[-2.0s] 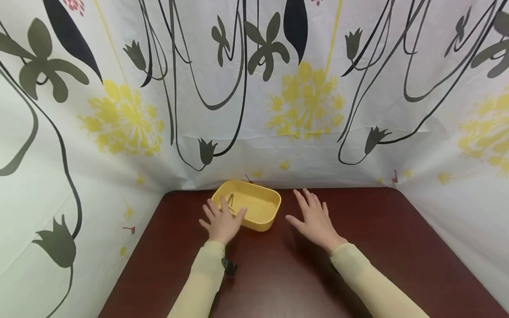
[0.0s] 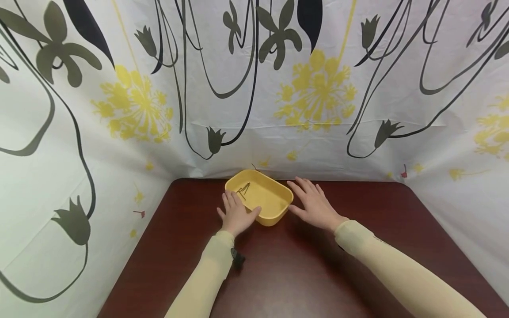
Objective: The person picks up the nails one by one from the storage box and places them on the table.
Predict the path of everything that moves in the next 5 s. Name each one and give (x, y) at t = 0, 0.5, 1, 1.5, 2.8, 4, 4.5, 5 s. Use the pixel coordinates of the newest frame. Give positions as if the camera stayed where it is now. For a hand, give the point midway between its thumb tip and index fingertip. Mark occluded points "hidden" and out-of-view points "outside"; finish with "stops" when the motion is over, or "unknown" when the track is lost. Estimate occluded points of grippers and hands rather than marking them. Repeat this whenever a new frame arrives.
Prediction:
yellow plastic storage box: (259, 197) (266, 203) (269, 209) (271, 212) stops
left hand: (251, 199) (254, 201) (256, 204) (256, 206) (257, 207) (266, 223) (264, 219) (265, 218)
right hand: (293, 195) (291, 196) (286, 200) (281, 209) (275, 227) (278, 232) stops

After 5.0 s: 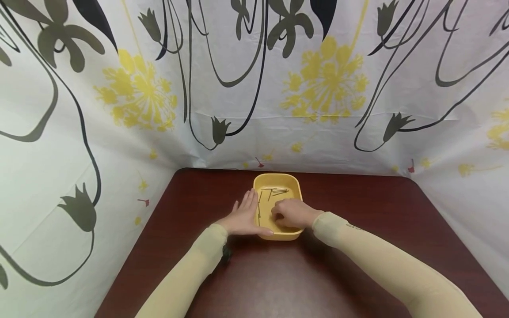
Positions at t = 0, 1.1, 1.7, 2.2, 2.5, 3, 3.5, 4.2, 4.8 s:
thin metal nail: hidden hidden hidden hidden hidden (276, 195) (280, 193) (294, 191) (313, 201)
right hand: (282, 222) (279, 199) (282, 196) (282, 196) (282, 198) (281, 198) (287, 195) (305, 194) (324, 203)

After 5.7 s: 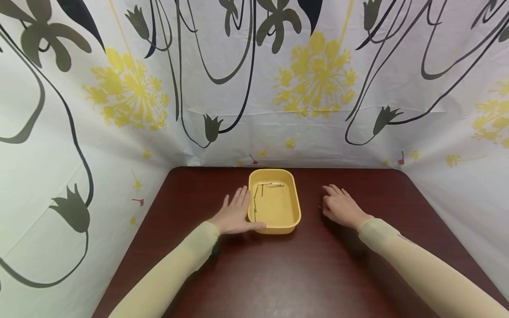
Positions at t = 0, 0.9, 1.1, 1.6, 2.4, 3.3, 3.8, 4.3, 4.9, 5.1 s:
thin metal nail: (321, 208) (328, 214) (327, 213) (329, 214) stops
right hand: (332, 210) (337, 216) (334, 212) (323, 196) (297, 185) (266, 194) (261, 202) (262, 207) (267, 206) (269, 205)

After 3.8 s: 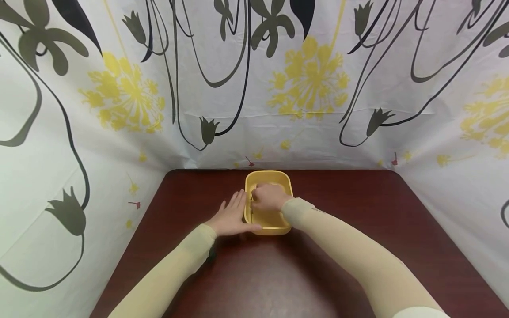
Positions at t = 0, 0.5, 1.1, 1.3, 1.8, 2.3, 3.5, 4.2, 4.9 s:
thin metal nail: (251, 208) (253, 206) (254, 203) (255, 203) (258, 201) (263, 199) (284, 189) (301, 185) (326, 195)
right hand: (258, 204) (259, 209) (263, 207) (266, 207) (269, 205) (272, 203) (295, 194) (314, 192) (340, 202)

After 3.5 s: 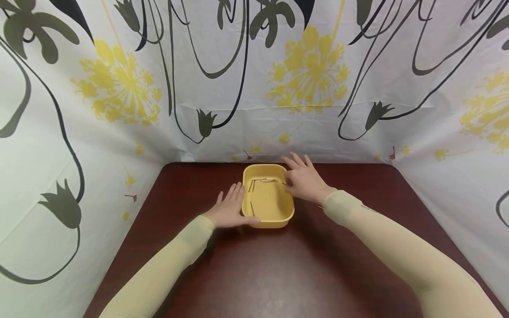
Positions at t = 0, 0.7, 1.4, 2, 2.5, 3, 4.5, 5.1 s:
thin metal nail: (282, 183) (299, 179) (324, 188) (335, 200) (338, 210) (338, 210) hidden hidden
right hand: (293, 187) (311, 185) (337, 196) (348, 208) (351, 216) (351, 216) (299, 182) (273, 188)

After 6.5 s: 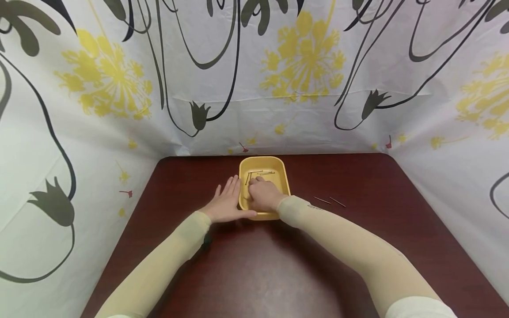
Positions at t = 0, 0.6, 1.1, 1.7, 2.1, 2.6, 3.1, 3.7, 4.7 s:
thin metal nail: (250, 199) (252, 190) (262, 178) (286, 171) (309, 173) (334, 182) (345, 195) (346, 200) (349, 202)
right hand: (257, 203) (263, 194) (274, 183) (298, 175) (323, 177) (347, 188) (357, 201) (358, 203) (313, 163)

